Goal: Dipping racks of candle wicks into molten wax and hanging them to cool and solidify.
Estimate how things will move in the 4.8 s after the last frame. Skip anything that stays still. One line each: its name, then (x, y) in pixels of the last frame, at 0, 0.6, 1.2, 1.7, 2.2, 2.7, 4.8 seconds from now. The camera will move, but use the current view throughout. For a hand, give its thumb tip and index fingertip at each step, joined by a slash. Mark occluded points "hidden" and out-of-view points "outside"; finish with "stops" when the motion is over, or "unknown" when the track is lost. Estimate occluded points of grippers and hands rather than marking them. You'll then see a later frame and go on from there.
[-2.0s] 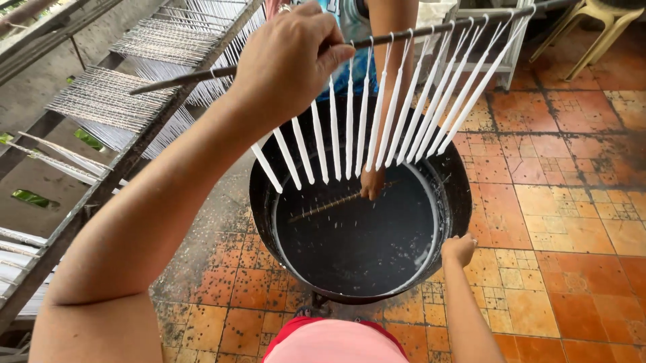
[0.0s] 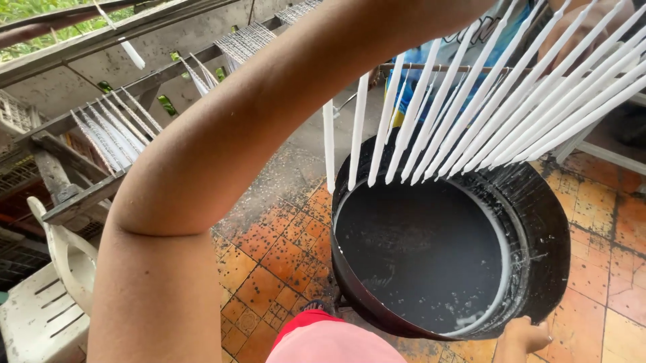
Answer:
dark rod of white dipped candles: (469, 86) (476, 185) (430, 232) (436, 229) (490, 189) (533, 174) hidden
left hand: outside/(375, 20) (452, 171)/(440, 170) (420, 232)/(416, 228) (426, 226)/(420, 222) (484, 173)/(469, 169) (542, 137)/(520, 130) unknown

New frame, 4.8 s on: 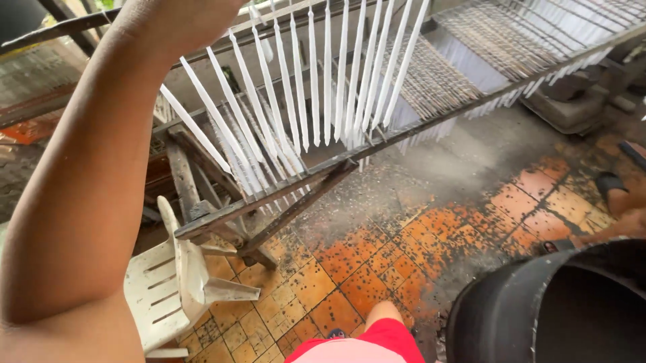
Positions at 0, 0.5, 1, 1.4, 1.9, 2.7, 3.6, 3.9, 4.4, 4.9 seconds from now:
dark rod of white dipped candles: hidden (266, 30) (302, 38) (313, 66) (323, 106) (330, 109) (334, 114) stops
rod of thin white candles with one looped wick: (283, 141) (283, 141) (283, 141) (283, 141) (283, 141) (283, 141) (283, 141) (283, 141) (288, 151) (299, 113)

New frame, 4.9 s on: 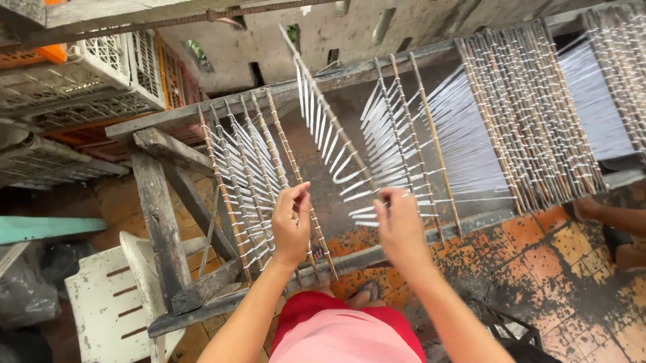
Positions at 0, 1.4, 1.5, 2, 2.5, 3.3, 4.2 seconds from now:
rod of thin white candles with one looped wick: (341, 141) outside outside outside outside outside outside
left hand: (306, 195)/(309, 185) outside outside outside outside outside outside
right hand: (375, 203)/(378, 199) outside outside outside outside unknown

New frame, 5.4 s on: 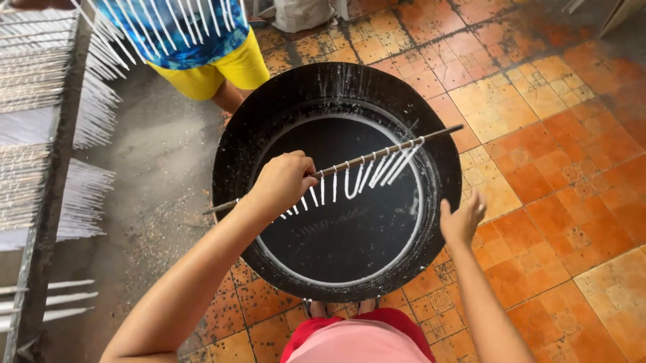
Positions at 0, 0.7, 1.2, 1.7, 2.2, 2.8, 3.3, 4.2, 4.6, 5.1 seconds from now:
rod of thin white candles with one looped wick: (338, 179) (342, 172) (338, 167) (362, 188) (366, 202) (354, 205) (356, 199) (361, 208) (356, 220) (349, 221)
left hand: (313, 182)/(309, 178) (325, 186)/(321, 183) (322, 169)/(316, 165) (335, 189)/(332, 184) (341, 202)/(337, 197) (329, 207)/(325, 204) (330, 208)/(325, 202) (334, 219)/(330, 215) (329, 224)/(324, 221) (336, 219)/(332, 214)
right hand: (442, 203)/(474, 190) (450, 210)/(465, 198) (449, 212)/(462, 199) (444, 166)/(436, 146) (422, 179)/(403, 165) (445, 177)/(451, 158) (345, 239)/(337, 223) (347, 247)/(345, 229) (424, 216)/(430, 221) (450, 200)/(465, 192)

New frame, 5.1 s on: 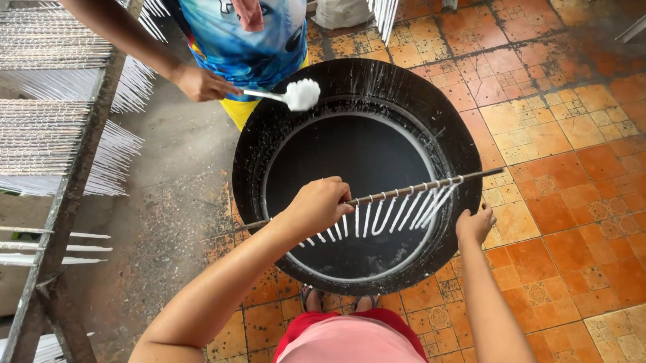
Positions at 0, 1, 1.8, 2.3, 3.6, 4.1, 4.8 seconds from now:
rod of thin white candles with one looped wick: (361, 212) (339, 172) (342, 162) (357, 185) (373, 216) (387, 215) (377, 215)
left hand: (349, 208)/(346, 202) (328, 181)/(326, 178) (328, 174)/(324, 170) (339, 177)/(335, 175) (317, 217)/(310, 195) (364, 217)/(366, 202) (359, 214)/(358, 207)
right hand: (465, 213)/(483, 207) (467, 205)/(483, 201) (468, 208)/(484, 203) (469, 172)/(491, 153) (443, 194)/(437, 180) (434, 192)/(433, 181) (420, 206)/(442, 171)

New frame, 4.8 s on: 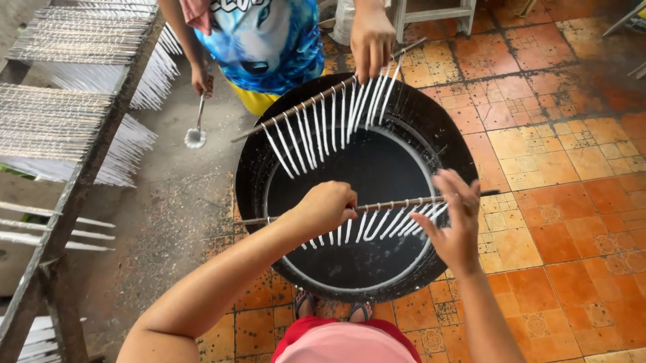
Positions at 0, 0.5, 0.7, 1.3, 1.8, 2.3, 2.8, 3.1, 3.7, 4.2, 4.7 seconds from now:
rod of thin white candles with one looped wick: (369, 218) (346, 156) (348, 163) (348, 192) (345, 177) (354, 175) (366, 194) (363, 196) (380, 215) (392, 230) (366, 211)
left hand: (353, 215)/(352, 209) (335, 162)/(332, 156) (334, 173)/(332, 168) (336, 199)/(337, 196) (336, 184)/(333, 178) (343, 168)/(338, 163) (347, 185)/(344, 179) (349, 189)/(343, 183) (366, 207)/(362, 195) (373, 225)/(368, 219) (354, 203)/(351, 200)
right hand: (411, 211)/(433, 179) (463, 225)/(490, 219) (464, 222)/(489, 212) (464, 213)/(483, 205) (466, 222)/(484, 211) (467, 224)/(484, 214) (469, 223)/(478, 215) (481, 207)/(516, 202) (422, 194)/(417, 179) (428, 216)/(432, 200) (457, 220)/(479, 226)

